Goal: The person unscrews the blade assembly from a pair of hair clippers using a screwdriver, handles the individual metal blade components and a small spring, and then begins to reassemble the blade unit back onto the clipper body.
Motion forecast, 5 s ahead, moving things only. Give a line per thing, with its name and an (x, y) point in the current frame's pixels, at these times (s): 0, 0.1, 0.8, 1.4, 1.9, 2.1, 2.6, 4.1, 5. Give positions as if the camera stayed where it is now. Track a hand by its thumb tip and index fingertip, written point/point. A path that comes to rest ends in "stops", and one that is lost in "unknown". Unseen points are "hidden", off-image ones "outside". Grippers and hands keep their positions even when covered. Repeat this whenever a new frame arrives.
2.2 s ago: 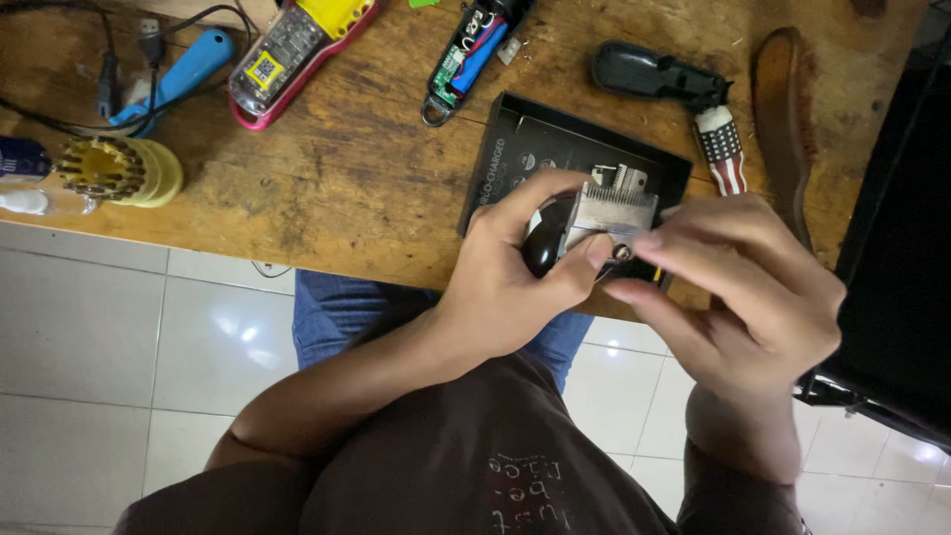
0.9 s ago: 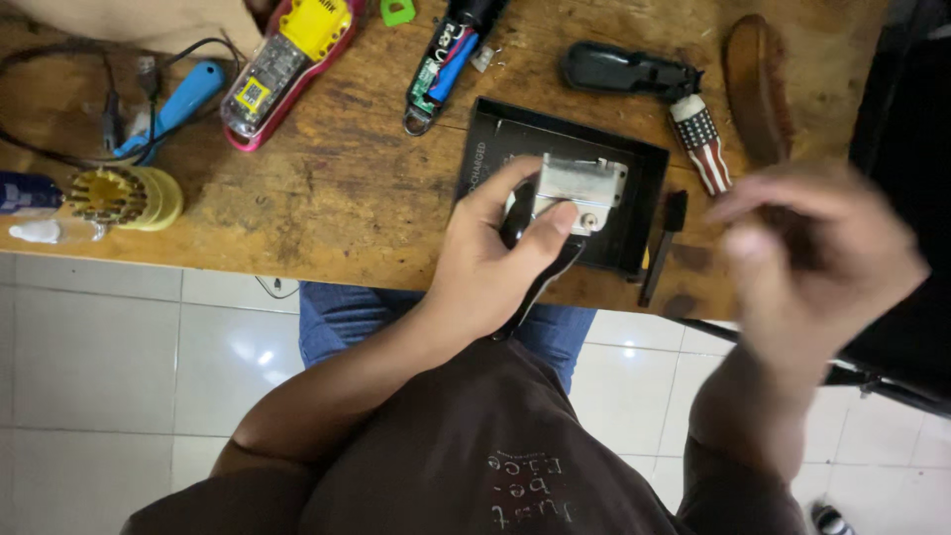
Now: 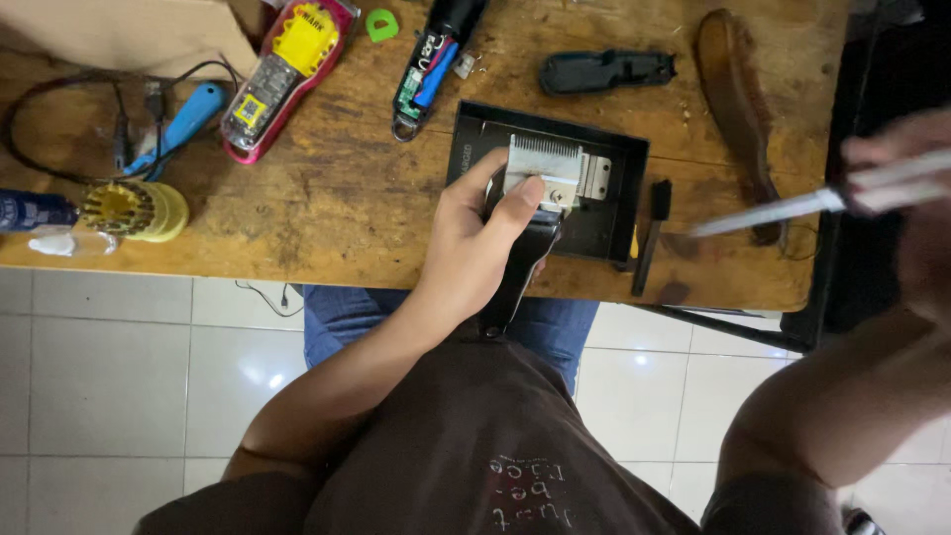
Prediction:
black hair clipper with silver blade: (530, 220) (533, 218) (541, 222) (544, 221) (545, 219) stops
screwdriver with stars-and-stripes handle: (847, 196) (877, 239) (740, 211) (734, 214) (704, 195) (712, 199) (709, 202) (716, 202) (699, 215)
left hand: (539, 184)/(555, 176) (542, 184)/(553, 180) (553, 189)/(560, 181) (555, 190)/(561, 177) (557, 190)/(559, 184) (552, 186)/(560, 177) (560, 175)/(561, 163) (565, 183)/(560, 166) (557, 177)/(558, 165)
right hand: (850, 215)/(879, 170) (874, 244)/(889, 199) (864, 231)/(856, 169) (841, 227)/(825, 179) (825, 233)/(843, 134) (841, 220)/(849, 115) (846, 236)/(864, 126) (874, 201)/(912, 143) (854, 308)/(794, 193)

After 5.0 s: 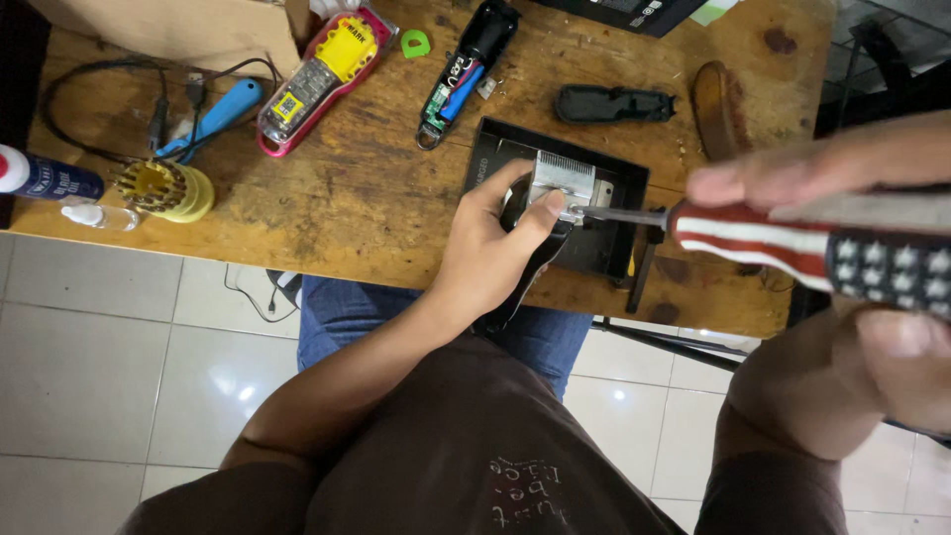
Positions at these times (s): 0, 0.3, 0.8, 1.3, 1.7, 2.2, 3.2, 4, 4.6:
black hair clipper with silver blade: (550, 230) (544, 228) (556, 222) (548, 220) (531, 206) (517, 183) (519, 168) (513, 167) (526, 181)
screwdriver with stars-and-stripes handle: (692, 226) (711, 241) (729, 236) (710, 224) (697, 209) (700, 233) (691, 216) (680, 198) (687, 227)
small silver screw: (575, 213) (573, 215) (588, 210) (581, 211) (564, 202) (554, 193) hidden hidden hidden
left hand: (563, 197)/(563, 189) (560, 205)/(562, 187) (572, 201)/(572, 180) (564, 199)/(561, 183) (551, 193)/(542, 171) (540, 187)/(528, 157) (545, 175)/(524, 139) (540, 172)/(518, 140) (548, 193)/(528, 154)
right hand: (828, 309)/(773, 211) (805, 288)/(810, 194) (789, 317)/(743, 242) (842, 283)/(828, 203) (795, 252)/(810, 167) (776, 316)/(788, 237) (719, 245)/(741, 191) (732, 234)/(740, 190) (727, 230)/(711, 224)

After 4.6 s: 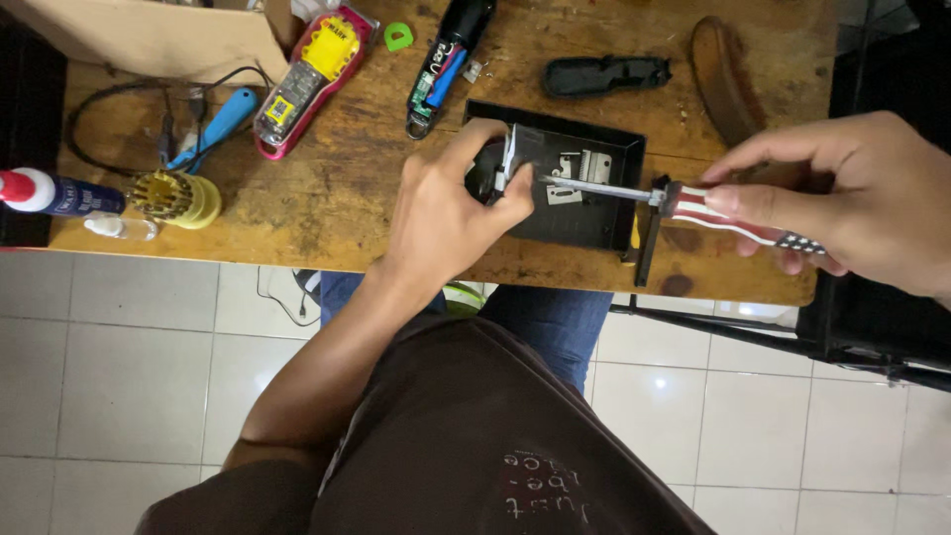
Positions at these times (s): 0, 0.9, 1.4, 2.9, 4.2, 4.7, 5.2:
black hair clipper with silver blade: (502, 166) (526, 218) (555, 250) (565, 253) (573, 274) (573, 274) (533, 254)
screwdriver with stars-and-stripes handle: (678, 201) (703, 182) (687, 166) stops
small silver screw: hidden (552, 203) (586, 245) (592, 259) (604, 289) (600, 283) (566, 242)
left hand: (525, 176)/(503, 139) (522, 171)/(546, 167) (536, 186)/(574, 215) (542, 203)/(582, 208) (550, 227)/(592, 236) (546, 225)/(591, 235) (501, 194)/(557, 195)
right hand: (718, 201)/(703, 195) (696, 210)/(708, 183) (578, 259)/(604, 176) (554, 269)/(584, 200) (554, 300)/(609, 228) (548, 299)/(600, 218) (663, 243)/(691, 189)

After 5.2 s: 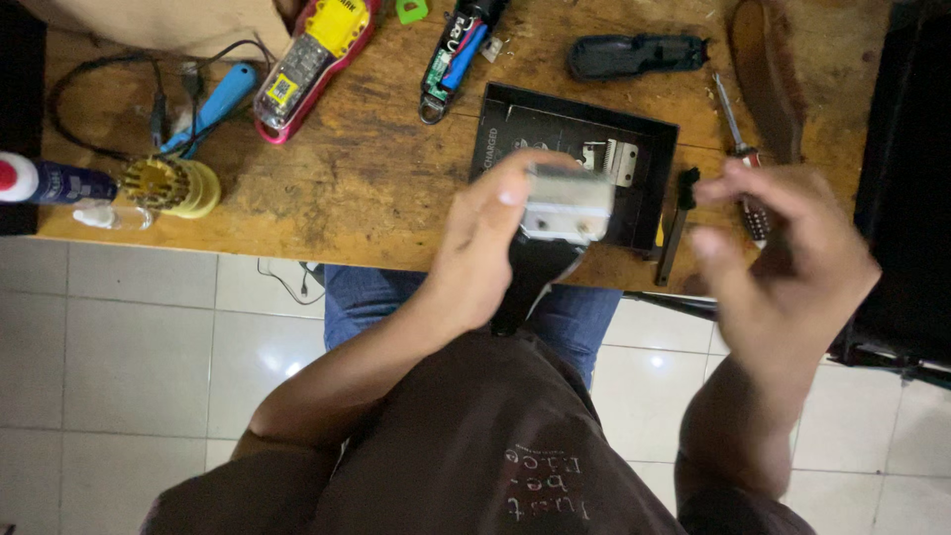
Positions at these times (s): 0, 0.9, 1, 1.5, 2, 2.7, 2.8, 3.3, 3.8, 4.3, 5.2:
black hair clipper with silver blade: (547, 241) (433, 193) (439, 200) (506, 210) (544, 231) (539, 228) (537, 226) (547, 218) (552, 210) (541, 203) (534, 212)
small silver screw: (584, 227) (432, 155) (451, 171) (538, 188) (585, 229) hidden hidden hidden hidden hidden hidden
left hand: (512, 173)/(575, 171) (464, 205)/(452, 130) (483, 220)/(466, 133) (540, 239)/(521, 168) (572, 273)/(570, 181) (576, 270)/(570, 178) (577, 267)/(570, 176) (578, 266)/(571, 168) (579, 256)/(572, 165) (569, 240)/(563, 168) (574, 243)/(546, 162)
right hand: (695, 231)/(735, 171) (646, 223)/(640, 222) (651, 218)/(639, 214) (657, 227)/(654, 204) (659, 224)/(668, 217) (568, 243)/(562, 216) (567, 245)/(560, 218) (571, 223)/(562, 175) (575, 203)/(566, 146) (557, 184)/(553, 161) (558, 209)/(574, 186)

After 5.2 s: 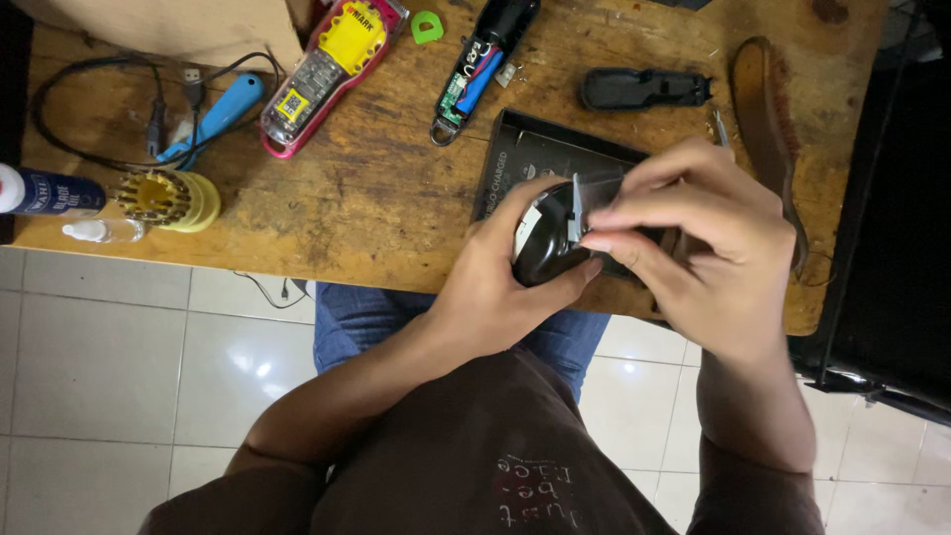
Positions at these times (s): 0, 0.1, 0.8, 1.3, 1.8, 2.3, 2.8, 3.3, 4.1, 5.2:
black hair clipper with silver blade: (559, 235) (559, 234) (584, 271) (584, 273) (596, 291) (592, 268) (584, 239) (578, 239) (573, 232) (587, 246)
small silver screw: hidden hidden (620, 285) (624, 298) (628, 311) hidden hidden hidden (604, 232) hidden
left hand: (596, 269)/(574, 187) (596, 270)/(574, 186) (608, 314)/(617, 212) (615, 320)/(614, 229) (619, 349)/(632, 251) (618, 329)/(628, 228) (616, 288)/(611, 193) (611, 289)/(606, 195) (604, 265)/(590, 174) (618, 289)/(608, 197)
right hand: (587, 235)/(606, 214) (582, 235)/(602, 214) (622, 296)/(649, 281) (625, 315)/(640, 293) (629, 336)/(656, 320) (624, 300)/(639, 281) (615, 252)/(642, 232) (605, 266)/(628, 237) (608, 254)/(629, 240) (611, 265)/(644, 236)

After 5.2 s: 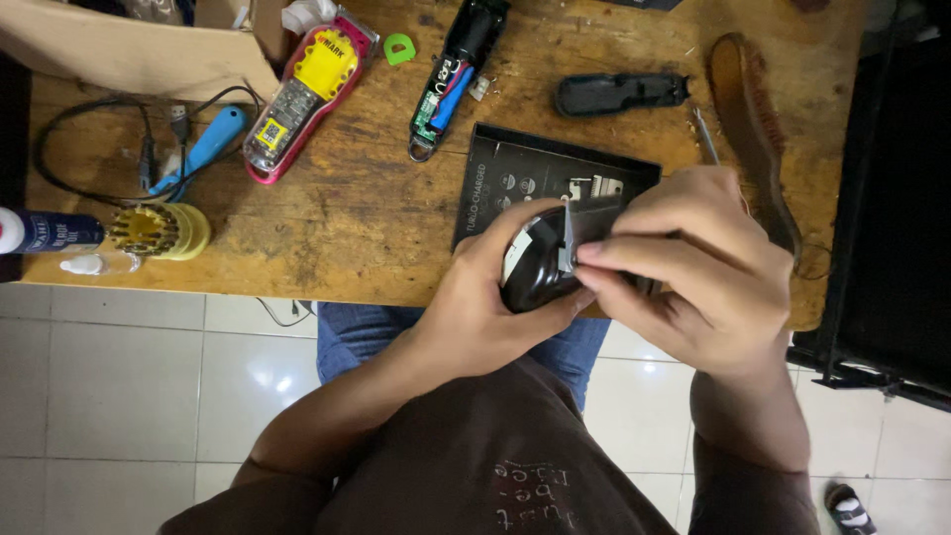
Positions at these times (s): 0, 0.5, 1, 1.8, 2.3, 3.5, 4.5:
black hair clipper with silver blade: (553, 257) (556, 264) (560, 289) (565, 296) (566, 299) (578, 305) (541, 243)
small silver screw: hidden hidden (605, 312) (610, 320) hidden (628, 330) (584, 231)
small silver screw: hidden (589, 263) (697, 268) hidden hidden hidden hidden
left hand: (587, 298)/(570, 207) (582, 318)/(585, 228) (578, 349)/(591, 258) (579, 355)/(595, 261) (584, 358)/(594, 261) (584, 358)/(601, 257) (569, 280)/(565, 206)
right hand: (574, 277)/(601, 247) (585, 271)/(607, 261) (697, 267)/(719, 258) (673, 251)/(643, 220) (602, 337)/(616, 253) (585, 332)/(636, 249) (626, 240)/(614, 221)

